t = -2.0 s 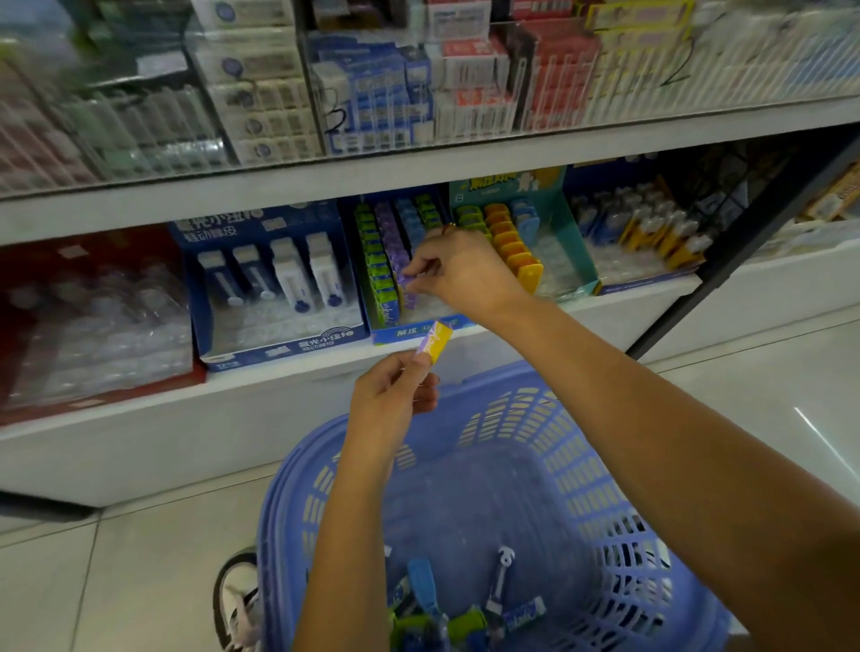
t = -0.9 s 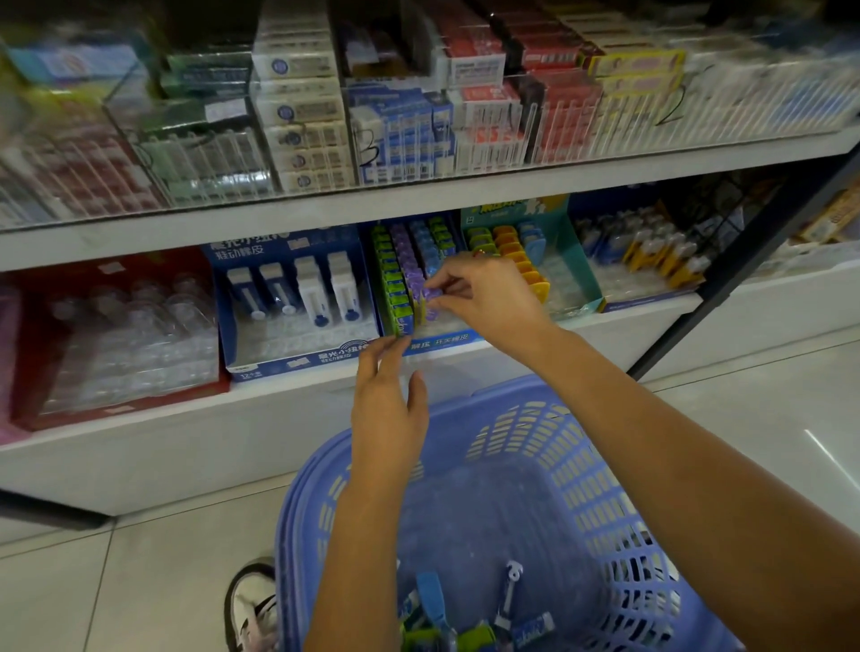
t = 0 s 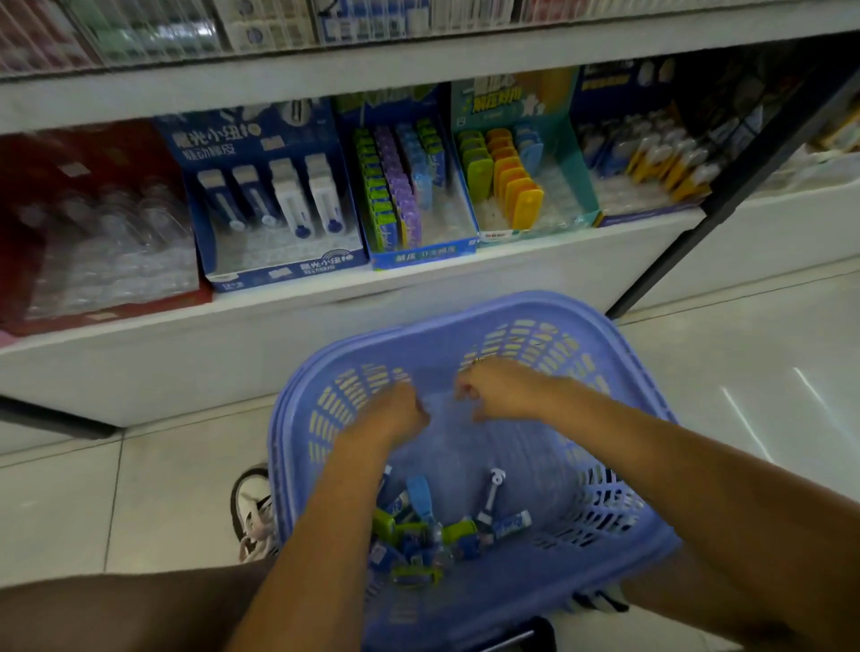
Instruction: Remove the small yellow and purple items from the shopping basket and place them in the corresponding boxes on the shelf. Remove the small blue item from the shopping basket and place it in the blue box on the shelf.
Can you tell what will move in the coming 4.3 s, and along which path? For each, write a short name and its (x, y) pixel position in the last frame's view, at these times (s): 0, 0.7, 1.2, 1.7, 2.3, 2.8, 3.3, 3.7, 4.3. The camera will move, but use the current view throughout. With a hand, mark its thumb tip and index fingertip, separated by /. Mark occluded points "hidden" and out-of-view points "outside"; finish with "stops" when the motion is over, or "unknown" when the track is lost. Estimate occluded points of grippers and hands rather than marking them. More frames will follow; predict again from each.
navy and white push eraser: (490, 496) (490, 496) (476, 432) (446, 354) (289, 222) (202, 207) (217, 219) stops
navy and white push eraser: hidden hidden (403, 466) (403, 377) (234, 332) (203, 326) (186, 312) (206, 289) (246, 200)
left hand: (421, 410)/(416, 409) (382, 470)/(383, 468) (406, 445)/(399, 449) (401, 324)/(410, 348) (215, 269)/(230, 269) (171, 299)/(168, 272) (159, 290)/(146, 258) (184, 251)/(158, 212) (290, 282)/(260, 248)
right hand: (470, 412)/(457, 393) (505, 472)/(485, 453) (491, 435)/(493, 421) (465, 364)/(459, 348) (301, 231)/(294, 197) (192, 189)/(194, 170) (209, 207)/(209, 176) (195, 313)/(198, 265) (240, 186)/(247, 165)

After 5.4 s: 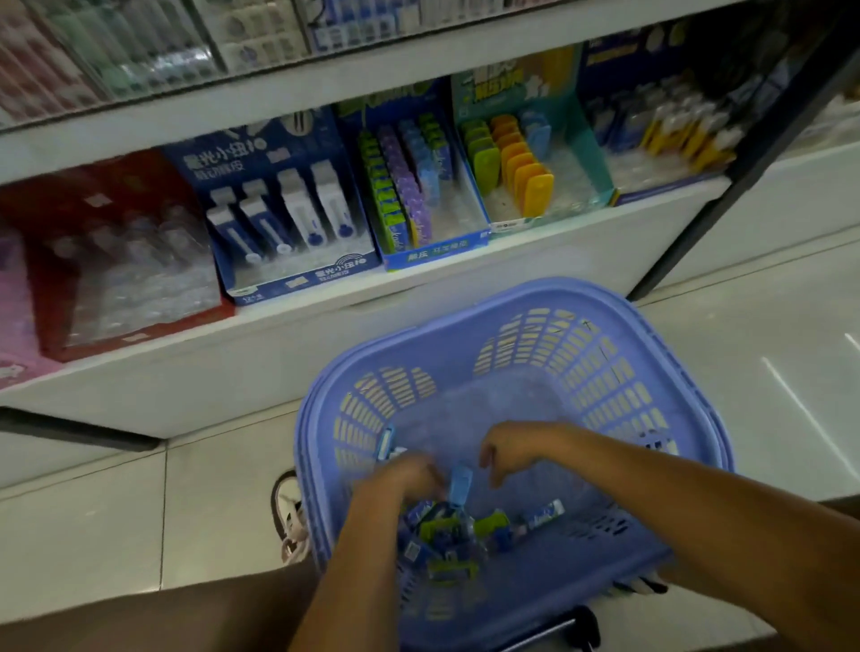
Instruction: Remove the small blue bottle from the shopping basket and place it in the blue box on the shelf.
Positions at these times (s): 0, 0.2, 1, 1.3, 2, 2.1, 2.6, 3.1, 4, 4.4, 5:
blue bottle-shaped item with clear cap: hidden hidden hidden (480, 430) (650, 125) (644, 115) (607, 134) (611, 131) (621, 124) hidden hidden
blue bottle-shaped item with clear cap: hidden hidden hidden (452, 429) (515, 241) (524, 231) (546, 221) (565, 201) (657, 106) (617, 143) (619, 143)
left hand: (437, 491)/(438, 488) (432, 515)/(431, 511) (456, 512)/(441, 499) (457, 422)/(455, 428) (512, 214)/(548, 224) (518, 202)/(555, 215) (536, 196)/(578, 206) (553, 194)/(582, 194) (628, 203)/(616, 168) (612, 234)/(604, 179) (518, 358)/(517, 350)
right hand: (489, 480)/(490, 465) (487, 512)/(481, 498) (489, 519)/(487, 506) (493, 423)/(491, 429) (678, 104)/(681, 93) (678, 90)/(673, 80) (623, 117)/(616, 106) (606, 126)/(596, 107) (663, 109)/(667, 87) (629, 130)/(610, 118) (550, 254)/(547, 246)

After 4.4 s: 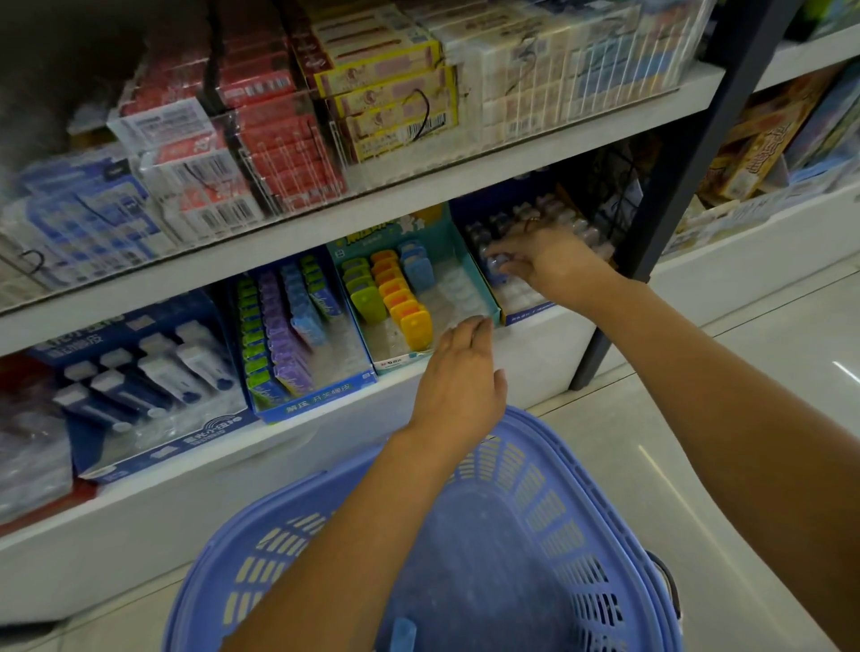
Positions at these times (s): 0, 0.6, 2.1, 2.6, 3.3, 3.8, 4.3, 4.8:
blue bottle-shaped item with clear cap: hidden hidden (415, 565) (514, 277) (524, 250) (524, 259) stops
blue bottle-shaped item with clear cap: hidden hidden hidden (415, 398) (427, 365) (442, 358) (500, 281) (508, 275)
left hand: (500, 362)/(486, 306) (425, 504)/(427, 490) outside (402, 414)/(416, 388) (414, 355)/(461, 363) (430, 342)/(474, 363) (478, 296)/(504, 308) (502, 367)/(484, 308)
right hand: (503, 257)/(487, 244) (428, 399)/(428, 387) (423, 582)/(410, 565) (518, 280)/(527, 266) (527, 248)/(517, 228) (518, 250)/(520, 232) (512, 270)/(503, 250) (515, 269)/(499, 258)

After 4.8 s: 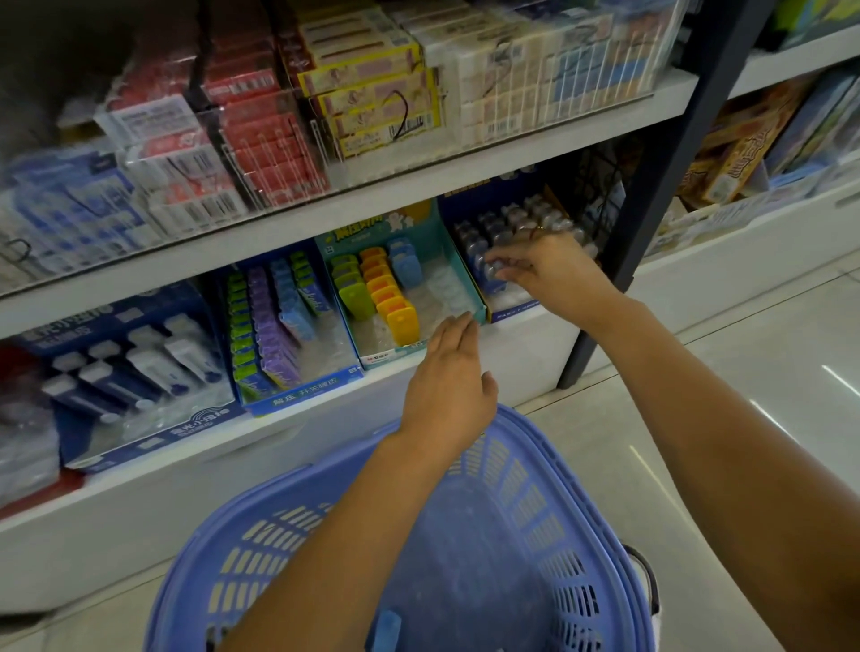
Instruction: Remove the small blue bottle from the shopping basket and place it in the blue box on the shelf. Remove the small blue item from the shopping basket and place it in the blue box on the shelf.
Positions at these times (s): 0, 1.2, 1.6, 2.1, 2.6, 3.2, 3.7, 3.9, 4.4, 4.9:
light blue eraser case: (387, 632) (387, 632) (387, 632) (420, 590) (364, 512) (367, 372) (425, 270) (422, 271) (411, 278) (410, 276)
blue bottle-shaped item with clear cap: hidden hidden hidden hidden (347, 541) (339, 410) (366, 406) (364, 405) (371, 388) (366, 380)
left hand: (486, 363)/(470, 305) (351, 518)/(353, 510) (317, 640)/(311, 605) (324, 597)/(325, 617) (345, 530)/(349, 527) (342, 393)/(353, 402) (337, 357)/(362, 363) (339, 358)/(358, 353) (363, 373)/(362, 344) (352, 355)/(370, 352)
right hand: (501, 267)/(486, 256) (399, 423)/(415, 418) (398, 637)/(375, 593) (421, 604)/(419, 575) (356, 513)/(342, 511) (377, 345)/(364, 349) (423, 263)/(428, 243) (423, 266)/(420, 247) (409, 259)/(410, 249) (414, 253)/(415, 250)

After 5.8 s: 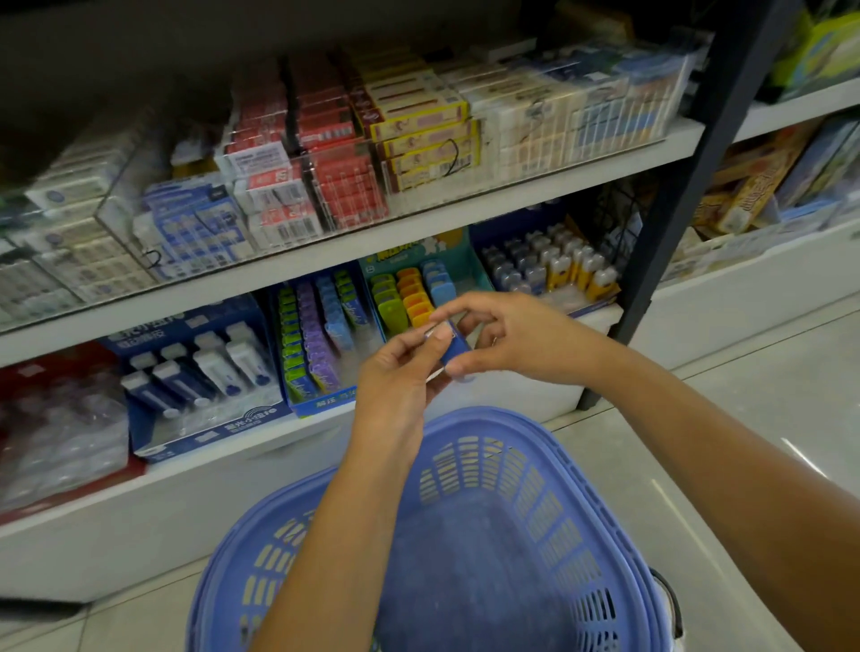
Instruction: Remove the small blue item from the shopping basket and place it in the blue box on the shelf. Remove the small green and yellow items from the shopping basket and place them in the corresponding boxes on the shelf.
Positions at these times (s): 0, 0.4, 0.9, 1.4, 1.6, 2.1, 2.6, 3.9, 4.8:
blue bottle-shaped item with clear cap: (451, 350) (485, 293) (549, 286) (543, 288) stops
yellow bottle-shaped item with clear cap: (362, 623) (362, 623) (362, 623) (362, 623) (362, 623) (362, 623) (396, 614) (573, 272) (569, 279)
blue and green Kada eraser: hidden hidden hidden hidden hidden hidden (361, 608) (472, 364) (444, 367)
left hand: (444, 329)/(450, 330) (461, 287)/(489, 297) (513, 372)/(504, 318) (519, 365)/(513, 324) (441, 433)/(445, 436) (365, 646)/outside (365, 618)/(345, 627) (461, 347)/(497, 367) (445, 368)/(470, 360)
right hand: (443, 366)/(427, 318) (489, 302)/(482, 273) (543, 294)/(539, 278) (541, 292)/(535, 268) (492, 305)/(506, 304) (405, 625)/(389, 574) (391, 595)/(398, 611) (579, 263)/(577, 251) (510, 294)/(513, 295)

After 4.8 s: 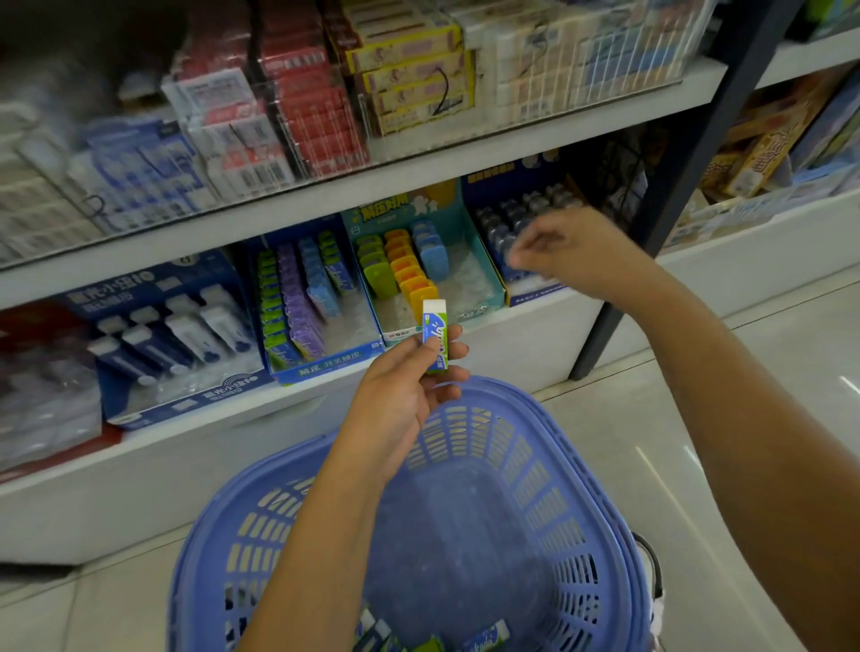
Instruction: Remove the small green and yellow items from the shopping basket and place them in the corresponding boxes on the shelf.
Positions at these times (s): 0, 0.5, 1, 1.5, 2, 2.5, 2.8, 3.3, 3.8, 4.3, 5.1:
blue and green Kada eraser: (434, 335) (370, 322) (345, 261) (345, 277) (346, 285) stops
lime green eraser case: outside outside outside outside outside outside outside outside (371, 572) (351, 517) (365, 339)
lime green eraser case: outside outside outside outside outside outside outside outside outside (389, 554) (428, 335)
left hand: (435, 336)/(462, 328) (375, 348)/(369, 337) (389, 377)/(369, 319) (385, 373)/(367, 317) (382, 374)/(376, 327) (359, 620)/(360, 600) (367, 649)/(364, 634) outside (369, 583)/(355, 589) (346, 516)/(350, 534) (360, 344)/(383, 339)
right hand: (506, 259)/(510, 259) (363, 324)/(365, 336) (342, 256)/(339, 238) (333, 269)/(342, 269) (332, 267)/(343, 258) (424, 598)/(441, 564) outside/(390, 624) outside/(441, 631) (420, 651)/(423, 632) (390, 553)/(394, 558) (429, 341)/(433, 317)

